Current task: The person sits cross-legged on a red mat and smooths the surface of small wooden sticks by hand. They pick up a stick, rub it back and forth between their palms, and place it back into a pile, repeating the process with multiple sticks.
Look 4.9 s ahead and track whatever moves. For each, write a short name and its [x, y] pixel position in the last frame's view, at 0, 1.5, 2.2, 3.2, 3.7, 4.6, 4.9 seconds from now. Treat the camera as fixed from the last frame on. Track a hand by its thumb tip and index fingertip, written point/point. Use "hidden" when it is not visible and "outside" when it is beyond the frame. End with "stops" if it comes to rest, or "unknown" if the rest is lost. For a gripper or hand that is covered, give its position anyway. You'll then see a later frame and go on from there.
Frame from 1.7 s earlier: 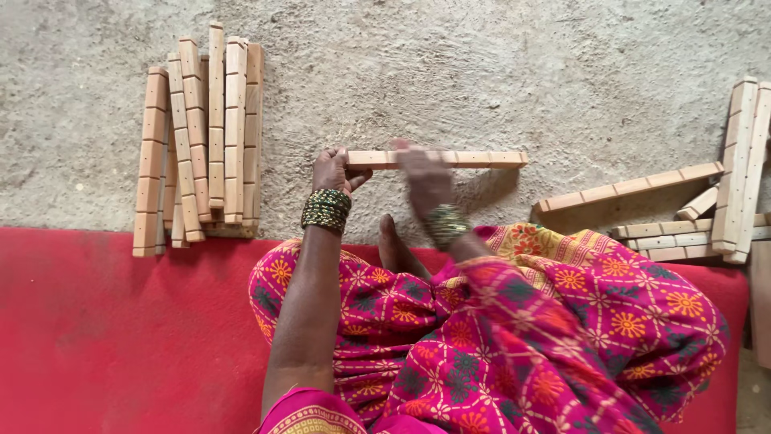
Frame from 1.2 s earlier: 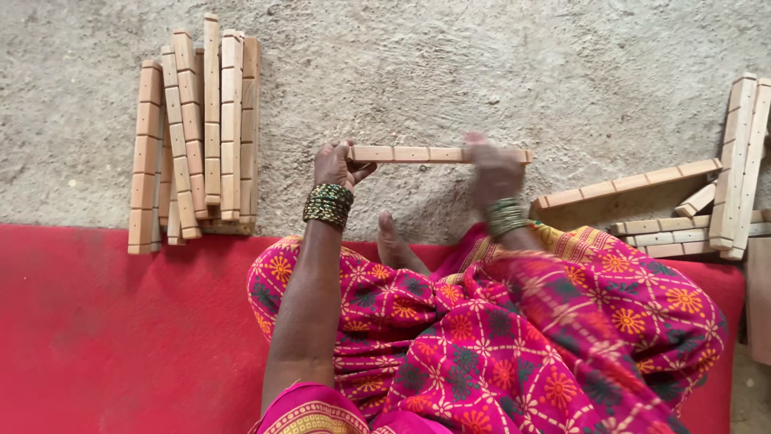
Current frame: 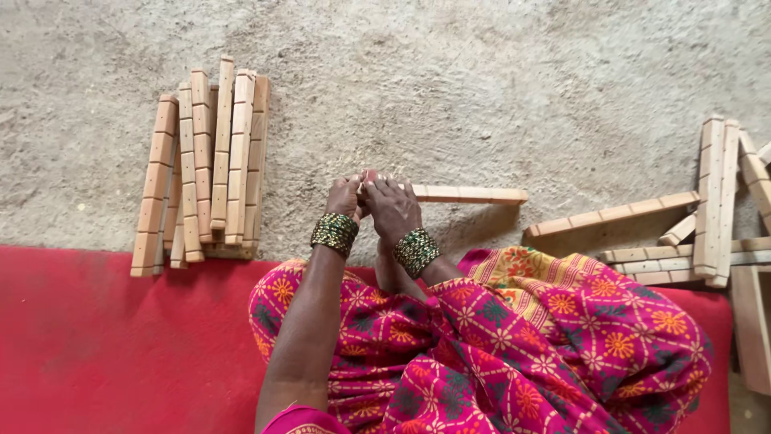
notched wooden stick: [443, 194] [403, 191] [394, 201] [387, 205] [399, 200] [396, 213] [396, 213]
small reddish sandpaper piece: [371, 177] [460, 184] hidden [453, 194] [410, 196] [319, 202] [349, 204]
left hand: [361, 174]/[363, 173] [320, 179]/[327, 177] [321, 193]/[322, 184] [313, 189]/[317, 187] [305, 181]/[315, 186] [323, 211]/[317, 193] [322, 210]/[321, 197]
right hand: [373, 200]/[368, 180] [460, 190]/[463, 193] [452, 190]/[448, 193] [468, 206]/[468, 195] [312, 210]/[307, 191] [337, 216]/[320, 197] [462, 206]/[457, 205]

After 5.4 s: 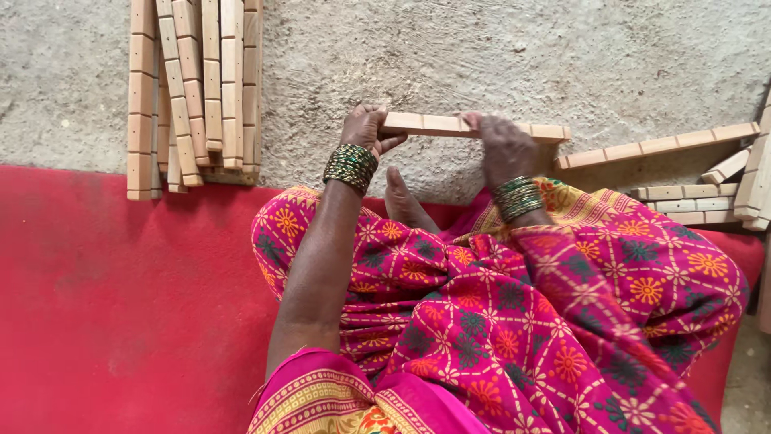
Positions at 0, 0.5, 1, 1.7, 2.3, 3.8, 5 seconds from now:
notched wooden stick: [476, 128] [477, 127] [475, 124] [467, 114] [466, 117] [465, 118] [475, 123]
small reddish sandpaper piece: [470, 119] [546, 118] [419, 105] [550, 106] [521, 101] [523, 102] [384, 115]
left hand: [383, 112]/[381, 108] [384, 108]/[382, 105] [379, 100]/[380, 104] [374, 104]/[374, 83] [380, 110]/[377, 93] [364, 114]/[374, 108] [374, 119]/[384, 115]
right hand: [490, 129]/[487, 120] [558, 130]/[557, 124] [433, 121]/[427, 112] [548, 119]/[547, 108] [529, 109]/[530, 107] [522, 114]/[519, 116] [397, 134]/[391, 119]

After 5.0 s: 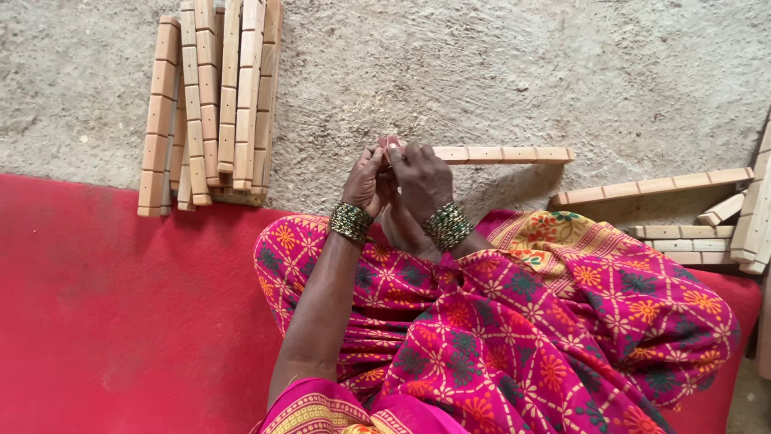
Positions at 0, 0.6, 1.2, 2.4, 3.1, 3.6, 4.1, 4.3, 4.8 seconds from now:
small reddish sandpaper piece: [389, 142] [504, 140] [484, 144] [564, 127] [466, 129] [530, 128] [440, 131] [389, 135] [564, 121]
left hand: [379, 145]/[389, 142] [383, 148]/[390, 143] [400, 171]/[403, 149] [396, 144]/[397, 136] [383, 143]/[390, 138] [383, 143]/[390, 137] [381, 141]/[392, 134] [378, 139]/[392, 133] [398, 145]/[405, 137]
right hand: [401, 162]/[396, 147] [519, 147]/[515, 147] [494, 153]/[483, 145] [569, 137]/[573, 132] [479, 152]/[467, 135] [544, 134]/[546, 133] [450, 149]/[437, 140] [403, 158]/[398, 144] [558, 119]/[560, 129]

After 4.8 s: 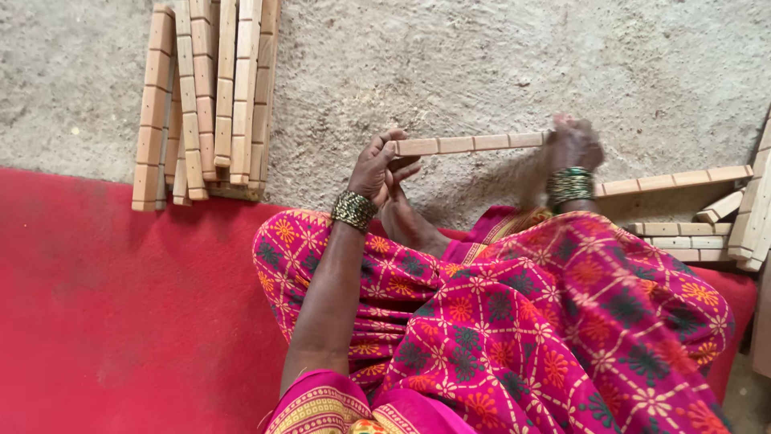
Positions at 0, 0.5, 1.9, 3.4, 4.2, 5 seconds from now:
small reddish sandpaper piece: [561, 121] [424, 139] [575, 130] [409, 133] [405, 135] [402, 139]
left hand: [393, 143]/[400, 134] [405, 161]/[400, 135] [403, 161]/[405, 143] [406, 150]/[408, 140] [395, 140]/[395, 159] [386, 136]/[393, 151]
right hand: [556, 118]/[558, 128] [445, 162]/[436, 147] [570, 144]/[571, 134] [426, 152]/[413, 142] [415, 154]/[408, 143] [409, 157]/[405, 144]

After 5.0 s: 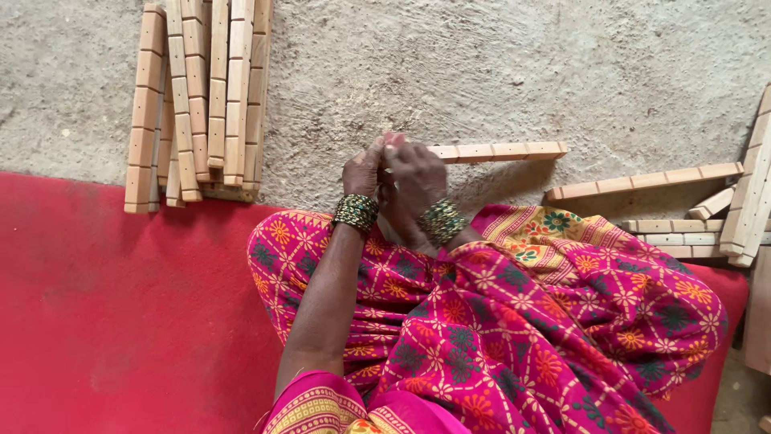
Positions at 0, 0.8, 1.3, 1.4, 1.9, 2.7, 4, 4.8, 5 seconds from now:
notched wooden stick: [477, 153] [473, 153] [471, 153] [471, 156] [473, 159] [462, 127] [471, 132] [174, 89] [189, 102]
small reddish sandpaper piece: [394, 140] [417, 134] [549, 150] [533, 149] [448, 140] [430, 117] [569, 137] [564, 137] [555, 136]
left hand: [378, 137]/[385, 152] [383, 138]/[387, 137] [391, 140]/[389, 126] [393, 143]/[391, 129] [387, 141]/[386, 139] [391, 147]/[383, 130] [403, 150]/[396, 138] [191, 170]/[165, 195] [207, 158]/[159, 160]
right hand: [402, 158]/[398, 145] [433, 147]/[423, 139] [556, 159]/[554, 153] [531, 155]/[530, 152] [457, 156]/[453, 150] [444, 133]/[434, 124] [572, 142]/[563, 133] [565, 141]/[565, 135] [564, 145]/[564, 129]

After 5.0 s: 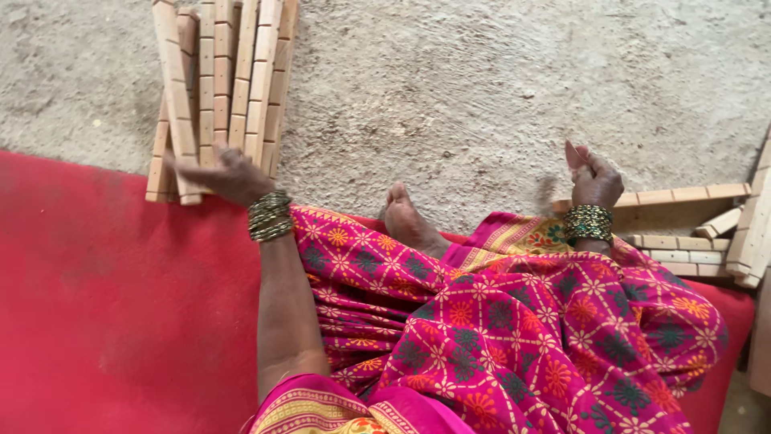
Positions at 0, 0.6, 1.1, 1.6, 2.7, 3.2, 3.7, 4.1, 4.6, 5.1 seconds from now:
wooden stick with zigzag grooves: [653, 197] [653, 197] [638, 187] [625, 182] [448, 123] [446, 120] [442, 122] [444, 125] [448, 123] [438, 120]
small reddish sandpaper piece: [577, 156] [659, 184] [633, 170] [619, 168] [510, 123] [433, 123] [519, 128] [381, 127] [541, 131] [531, 127]
left hand: [216, 158]/[166, 157] [546, 218]/[554, 203] [518, 193]/[530, 182] [530, 207]/[534, 199] [382, 138]/[388, 132] [373, 134]/[382, 133] [379, 135]/[386, 133] [378, 135]/[387, 135] [378, 133]/[389, 131] [382, 131]/[393, 128]
right hand: [586, 165]/[587, 149] [656, 205]/[678, 185] [632, 187]/[647, 168] [620, 186]/[634, 166] [493, 131]/[496, 128] [440, 147]/[433, 131] [524, 131]/[518, 121] [383, 132]/[373, 114] [540, 130]/[541, 120] [525, 129]/[524, 123]

